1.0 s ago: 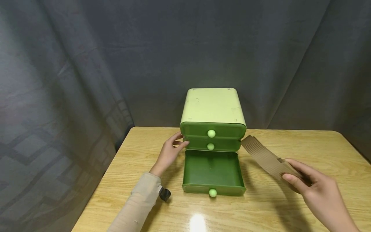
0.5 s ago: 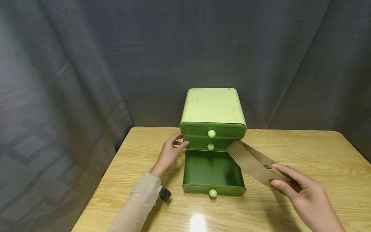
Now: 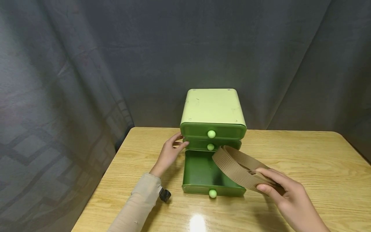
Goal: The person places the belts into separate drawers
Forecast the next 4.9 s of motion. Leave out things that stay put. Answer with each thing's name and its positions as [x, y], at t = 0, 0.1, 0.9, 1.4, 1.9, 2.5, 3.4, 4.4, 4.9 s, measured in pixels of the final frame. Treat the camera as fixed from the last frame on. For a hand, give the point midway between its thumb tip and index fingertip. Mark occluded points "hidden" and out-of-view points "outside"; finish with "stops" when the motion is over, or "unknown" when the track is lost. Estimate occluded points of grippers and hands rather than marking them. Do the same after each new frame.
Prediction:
coiled tan woven belt: [246, 169] [242, 169] [216, 177] [208, 178] [208, 175] [209, 170] [210, 168] stops
right hand: [259, 181] [255, 182] [222, 190] [214, 189] [215, 185] [221, 179] [223, 180] [221, 177] [221, 190]

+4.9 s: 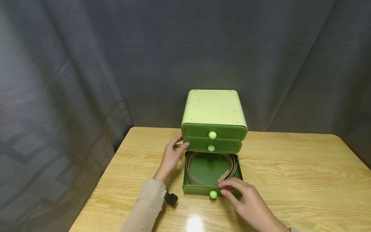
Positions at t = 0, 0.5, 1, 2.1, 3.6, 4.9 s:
green drawer with round knob: [213, 175] [213, 175] [213, 175] [213, 168] [212, 160] [211, 158]
right hand: [222, 192] [217, 201] [213, 201] [213, 182] [211, 166] [212, 162]

